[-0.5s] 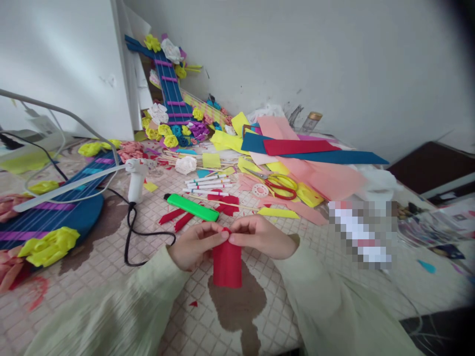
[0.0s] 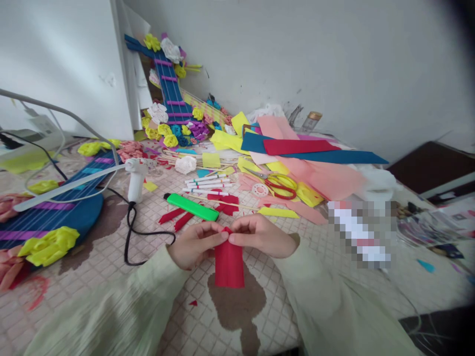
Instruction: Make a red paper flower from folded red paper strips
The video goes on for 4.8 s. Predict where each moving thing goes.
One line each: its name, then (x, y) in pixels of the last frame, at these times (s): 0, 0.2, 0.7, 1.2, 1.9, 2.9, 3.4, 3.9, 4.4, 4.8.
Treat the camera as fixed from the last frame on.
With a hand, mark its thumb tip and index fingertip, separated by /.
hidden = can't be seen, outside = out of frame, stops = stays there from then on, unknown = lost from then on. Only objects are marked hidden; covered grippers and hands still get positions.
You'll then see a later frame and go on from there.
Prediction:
red paper petal piece: (229, 261) (229, 261) (228, 261) (228, 261) (226, 260) (227, 259) (225, 258) (227, 253) stops
left hand: (230, 235)/(224, 235) (230, 235)/(224, 235) (230, 235)/(225, 236) (231, 237)/(225, 237) (233, 239)/(227, 238) (233, 244)/(227, 243) (233, 242)/(228, 243) (231, 235)/(230, 240) stops
right hand: (229, 239)/(229, 241) (228, 242)/(227, 241) (229, 242)/(226, 241) (229, 241)/(227, 241) (230, 233)/(228, 234) (228, 235)/(228, 237) (227, 233)/(228, 234) (231, 227)/(231, 229) (230, 229)/(228, 231) (230, 230)/(228, 233)

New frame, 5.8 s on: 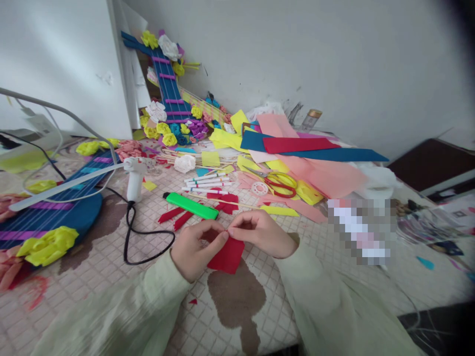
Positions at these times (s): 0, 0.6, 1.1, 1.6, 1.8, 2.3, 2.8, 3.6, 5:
red paper petal piece: (228, 251) (228, 251) (229, 251) (229, 248) (228, 248) (227, 243) (224, 241) (224, 246) (223, 253)
left hand: (228, 233)/(228, 238) (226, 233)/(226, 239) (226, 232)/(219, 241) (228, 232)/(228, 236) (227, 232)/(228, 236) (226, 231)/(225, 240) (226, 225)/(226, 228) (226, 230)/(225, 237) (229, 234)/(227, 243)
right hand: (228, 232)/(229, 236) (228, 234)/(229, 237) (230, 231)/(231, 232) (231, 230)/(231, 231) (230, 229)/(230, 230) (232, 221)/(231, 222) (232, 223)/(229, 229) (230, 225)/(226, 229) (227, 229)/(224, 230)

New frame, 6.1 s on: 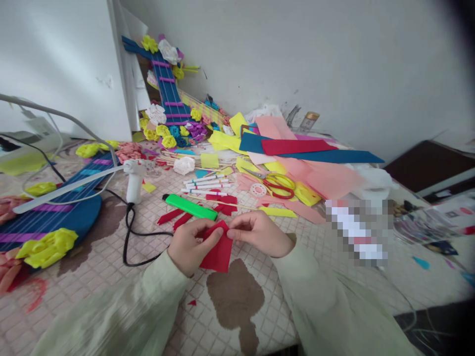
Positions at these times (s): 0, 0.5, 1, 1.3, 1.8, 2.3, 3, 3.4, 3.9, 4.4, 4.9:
red paper petal piece: (220, 248) (222, 234) (215, 229) (218, 237) (225, 234) (217, 237) stops
left hand: (222, 229)/(222, 233) (228, 237)/(225, 235) (220, 228)/(218, 221) (226, 237)/(226, 236) (225, 230)/(222, 232) (222, 228)/(224, 232) (221, 227)/(223, 236) (220, 226)/(220, 233) (221, 227)/(224, 230) (221, 227)/(220, 240) (221, 227)/(221, 238)
right hand: (226, 234)/(226, 234) (231, 220)/(232, 219) (230, 224)/(227, 218) (226, 233)/(225, 231) (229, 222)/(230, 223) (229, 220)/(230, 218) (229, 225)/(223, 226) (229, 227)/(224, 229) (233, 221)/(229, 221) (231, 225)/(223, 226) (230, 230)/(221, 227)

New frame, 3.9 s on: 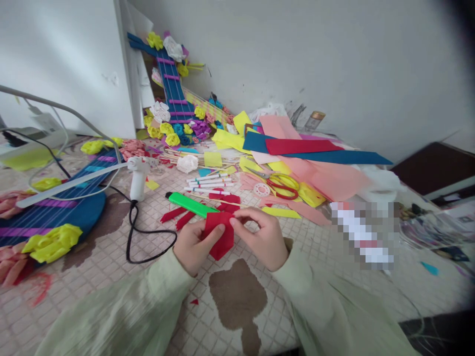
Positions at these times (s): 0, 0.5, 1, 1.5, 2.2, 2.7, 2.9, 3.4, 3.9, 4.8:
left hand: (224, 226)/(227, 229) (224, 227)/(223, 240) (225, 227)/(225, 238) (224, 226)/(224, 238) (224, 226)/(226, 235) (226, 231)/(226, 243) (227, 232)/(227, 242) (227, 234)/(226, 244) (225, 232)/(224, 244) (224, 227)/(222, 239)
right hand: (237, 221)/(233, 221) (234, 225)/(227, 226) (234, 229)/(224, 227) (235, 224)/(226, 223) (234, 228)/(223, 223) (229, 224)/(227, 223) (230, 224)/(227, 223) (229, 223)/(226, 223) (228, 225)/(225, 227) (230, 226)/(229, 230)

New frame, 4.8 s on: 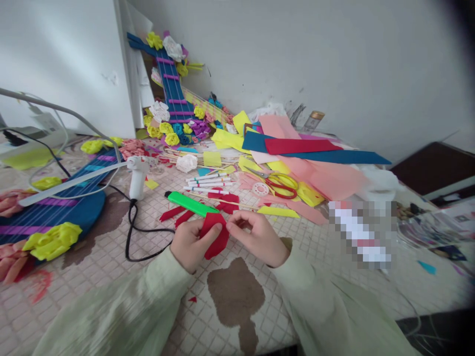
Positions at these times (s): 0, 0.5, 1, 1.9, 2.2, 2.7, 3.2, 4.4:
red paper petal piece: (215, 235) (217, 238) (221, 239) (231, 242) (231, 243) (229, 244) (228, 246) (229, 248)
left hand: (223, 226)/(221, 238) (222, 225)/(224, 226) (219, 223)/(214, 222) (223, 227)/(221, 221) (223, 228)/(222, 222) (224, 228)/(223, 221) stops

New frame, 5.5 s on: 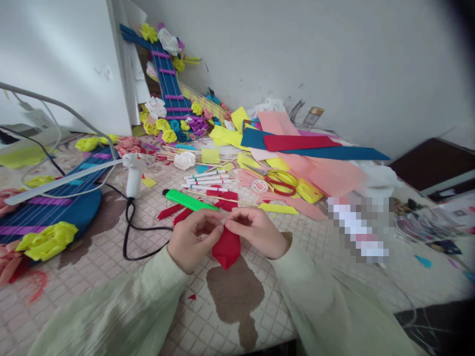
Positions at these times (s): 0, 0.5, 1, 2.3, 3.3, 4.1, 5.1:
red paper petal piece: (226, 244) (229, 240) (224, 234) (222, 241) stops
left hand: (223, 227)/(223, 220) (221, 225)/(219, 218) (222, 221)/(222, 226) (226, 228)/(226, 231) stops
right hand: (227, 223)/(226, 227) (231, 217)/(231, 219) (233, 211)/(229, 220) (227, 221)/(224, 223) (226, 223)/(223, 223) stops

